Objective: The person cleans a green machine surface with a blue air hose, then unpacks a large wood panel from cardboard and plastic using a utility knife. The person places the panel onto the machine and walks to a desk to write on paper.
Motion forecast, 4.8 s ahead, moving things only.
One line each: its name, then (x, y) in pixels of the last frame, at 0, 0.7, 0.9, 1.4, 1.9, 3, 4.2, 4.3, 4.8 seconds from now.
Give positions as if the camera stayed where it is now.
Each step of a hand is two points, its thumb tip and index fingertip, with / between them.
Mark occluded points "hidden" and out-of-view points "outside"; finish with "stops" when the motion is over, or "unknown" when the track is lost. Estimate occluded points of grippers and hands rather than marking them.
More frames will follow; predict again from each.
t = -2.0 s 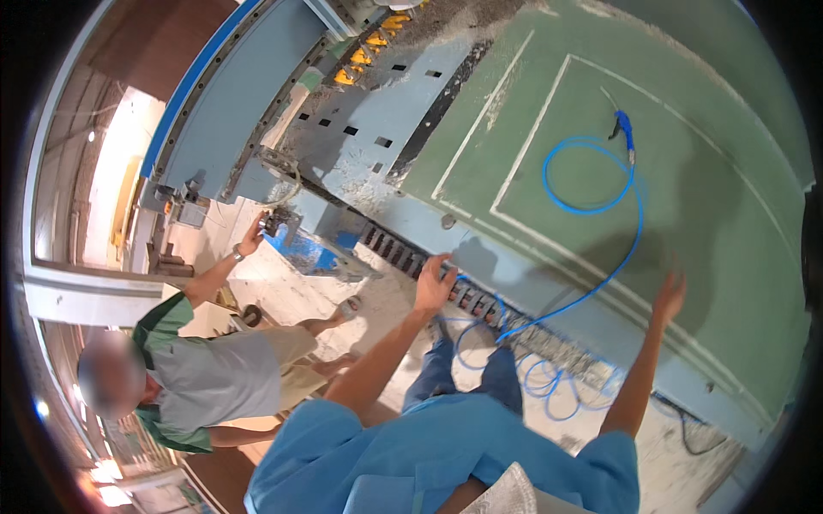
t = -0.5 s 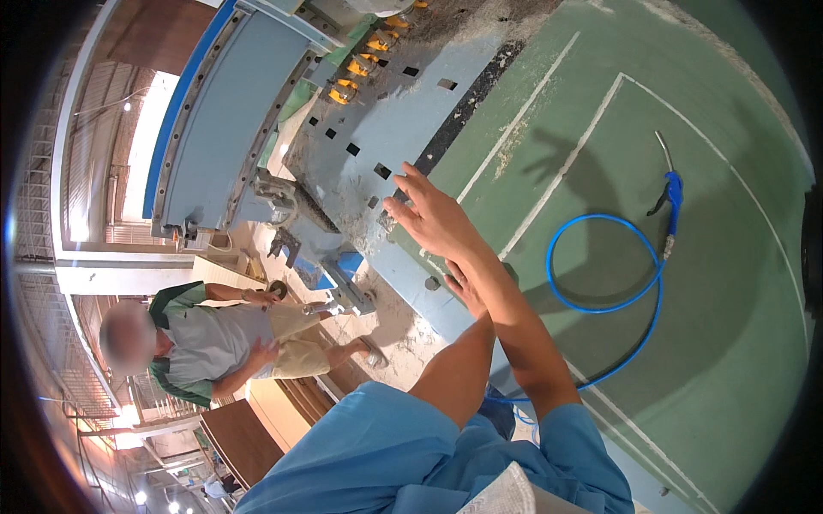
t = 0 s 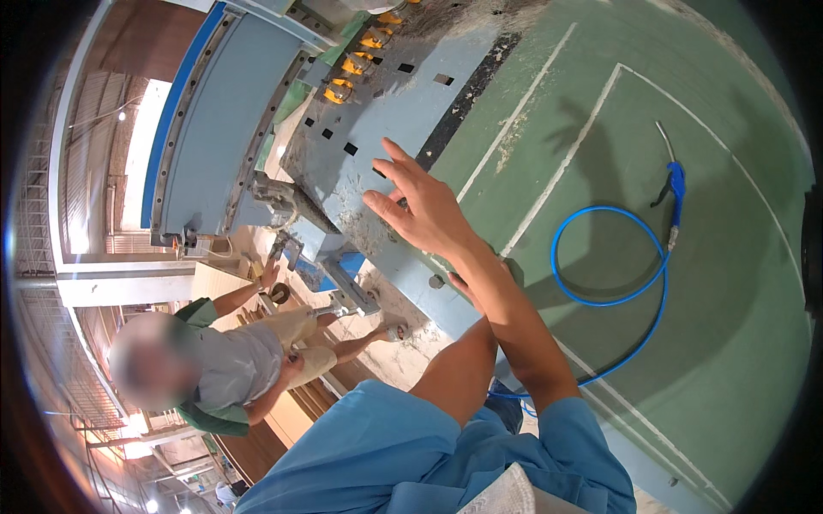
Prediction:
blue air blow gun with hose: (675, 180) (675, 180) (675, 180) (675, 180) (677, 174) (654, 449) (541, 232) (568, 185) (564, 82)
right hand: (370, 197)/(383, 163) (399, 160)/(417, 117) (442, 143)/(458, 99) (583, 317)/(591, 305) (659, 173)/(677, 182) (661, 443)/(661, 422) (544, 245)/(561, 221) (569, 199)/(585, 175) (564, 92)/(574, 81)

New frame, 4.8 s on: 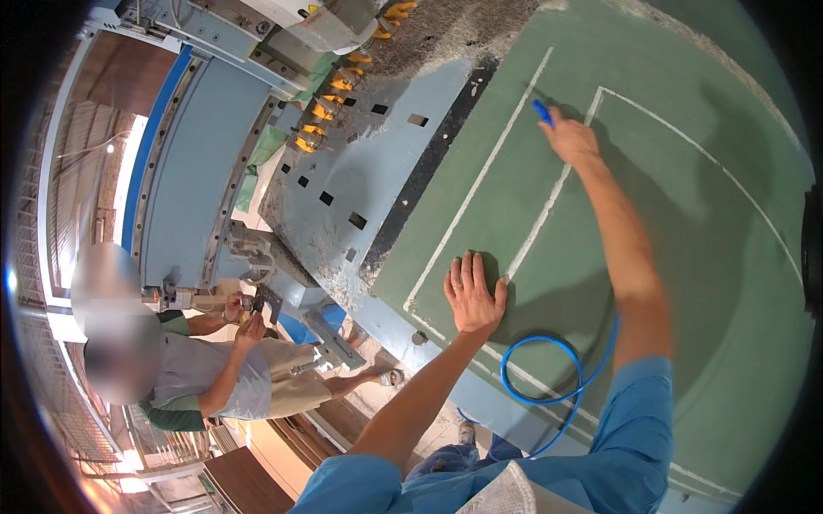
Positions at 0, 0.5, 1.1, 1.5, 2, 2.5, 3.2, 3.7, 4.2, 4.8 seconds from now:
blue air blow gun with hose: (544, 113) (595, 57) (537, 60) (512, 82) (558, 49) (637, 43) (781, 320) (636, 421) (542, 482) (505, 467)
left hand: (503, 280)/(475, 255) (503, 282)/(476, 257) (503, 283)/(477, 258) (502, 282)/(476, 257) (503, 282)/(476, 256) (501, 281)/(473, 257) (498, 272)/(473, 248) (496, 343)/(488, 316) (475, 422)/(473, 403) (474, 485)/(476, 482)
right hand: (545, 124)/(555, 110) (591, 65)/(605, 67) (532, 63)/(542, 69) (508, 89)/(520, 91) (553, 58)/(567, 60) (630, 52)/(642, 58) (772, 308)/(767, 317) (647, 414)/(633, 407) (554, 474)/(552, 462) (504, 455)/(503, 452)

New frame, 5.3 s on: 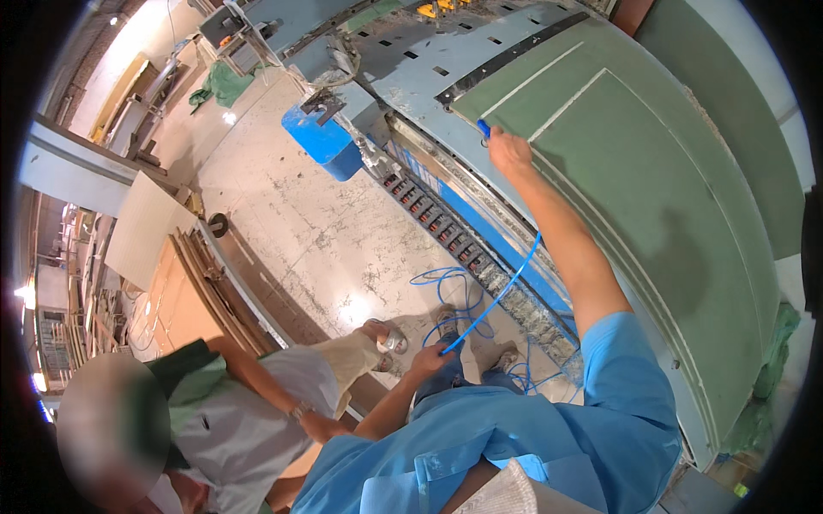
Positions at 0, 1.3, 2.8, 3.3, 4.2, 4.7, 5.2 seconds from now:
blue air blow gun with hose: (485, 130) outside (676, 391) (666, 347) (706, 421) (730, 395) (729, 262)
left hand: (454, 355)/(447, 353) (421, 304)/(415, 309) (539, 363)/(532, 360) (504, 365)/(489, 367) (678, 359)/(681, 346) (693, 366)/(701, 350) (692, 370)/(700, 355)
right hand: (492, 141)/(501, 136) outside (677, 390)/(667, 392) (672, 354)/(660, 357) (708, 415)/(701, 409) (726, 387)/(721, 387) (735, 260)/(730, 258)

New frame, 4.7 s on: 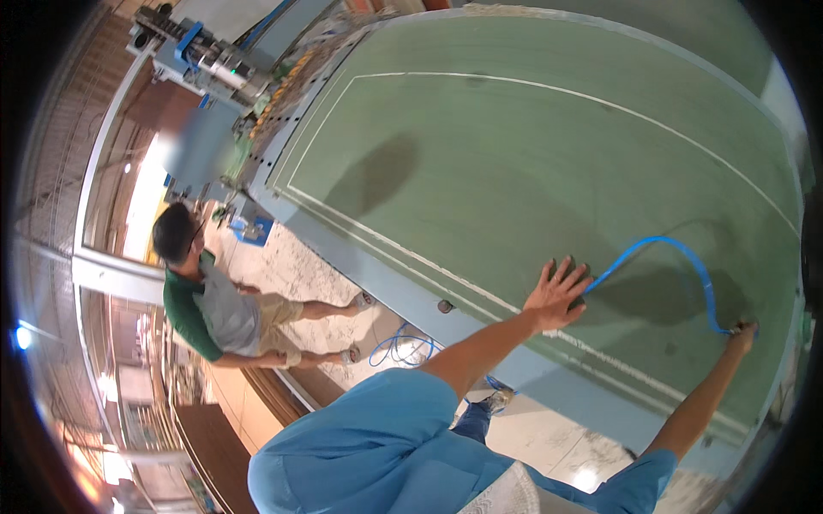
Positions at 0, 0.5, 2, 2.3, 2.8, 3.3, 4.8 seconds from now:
blue air blow gun with hose: (750, 332) (662, 133) (544, 490) (522, 459) (482, 398) stops
left hand: (580, 307)/(589, 277) (581, 315)/(590, 286) (482, 498)/(483, 487) (475, 507)/(476, 495) (445, 433)/(446, 425) (431, 426)/(438, 418) (620, 511)/(617, 509)
right hand: (751, 318)/(743, 320) (654, 120)/(648, 123) (556, 493)/(553, 490) (543, 492)/(542, 486) outside outside outside

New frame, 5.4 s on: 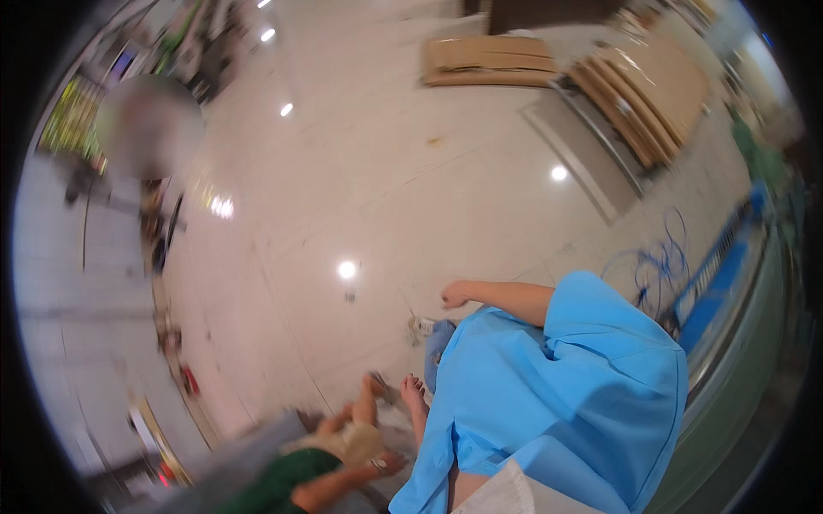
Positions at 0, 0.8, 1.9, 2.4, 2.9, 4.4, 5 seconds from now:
yellow utility knife: hidden hidden hidden (149, 480) outside (658, 142) (670, 113)
left hand: (411, 376)/(414, 372) (426, 308)/(422, 306) (420, 305)/(419, 303) (364, 262)/(360, 255) (422, 213)/(415, 212) (639, 99)/(637, 105) (621, 80)/(617, 84)
right hand: (441, 315)/(447, 307) (497, 283)/(502, 280) (184, 471)/(183, 479) (186, 487)/(185, 493) (205, 513)/outside (660, 146)/(655, 143) (673, 115)/(671, 118)

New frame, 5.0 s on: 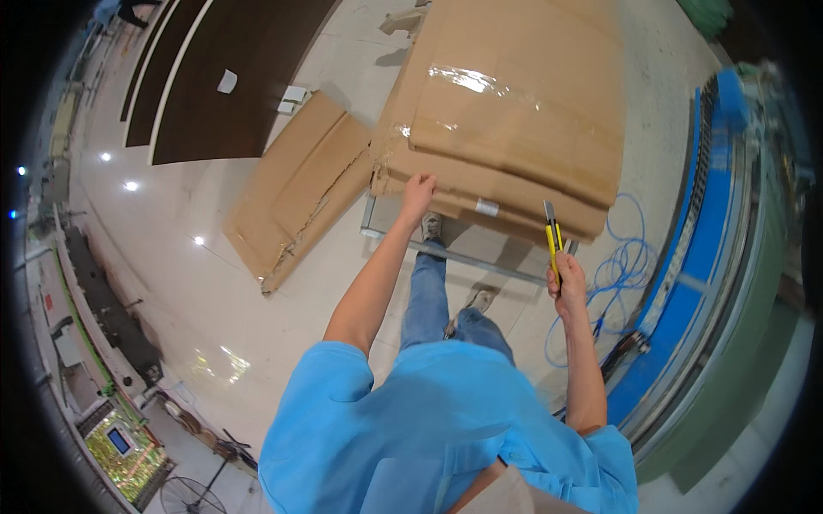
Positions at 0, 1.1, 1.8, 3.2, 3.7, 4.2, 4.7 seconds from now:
yellow utility knife: (553, 239) (439, 56) (451, 63) (613, 184) (624, 266) (605, 184) (609, 179)
left hand: (435, 177)/(434, 178) (448, 103)/(435, 98) (450, 97)/(440, 90) (417, 315)/(403, 308) (565, 233)/(562, 223) (590, 159)/(589, 138) (580, 149)/(580, 132)
right hand: (559, 253)/(554, 263) (447, 48)/(441, 50) (460, 60)/(458, 58) (616, 193)/(618, 184) (621, 270)/(620, 267) (608, 190)/(603, 189) (613, 184)/(609, 181)

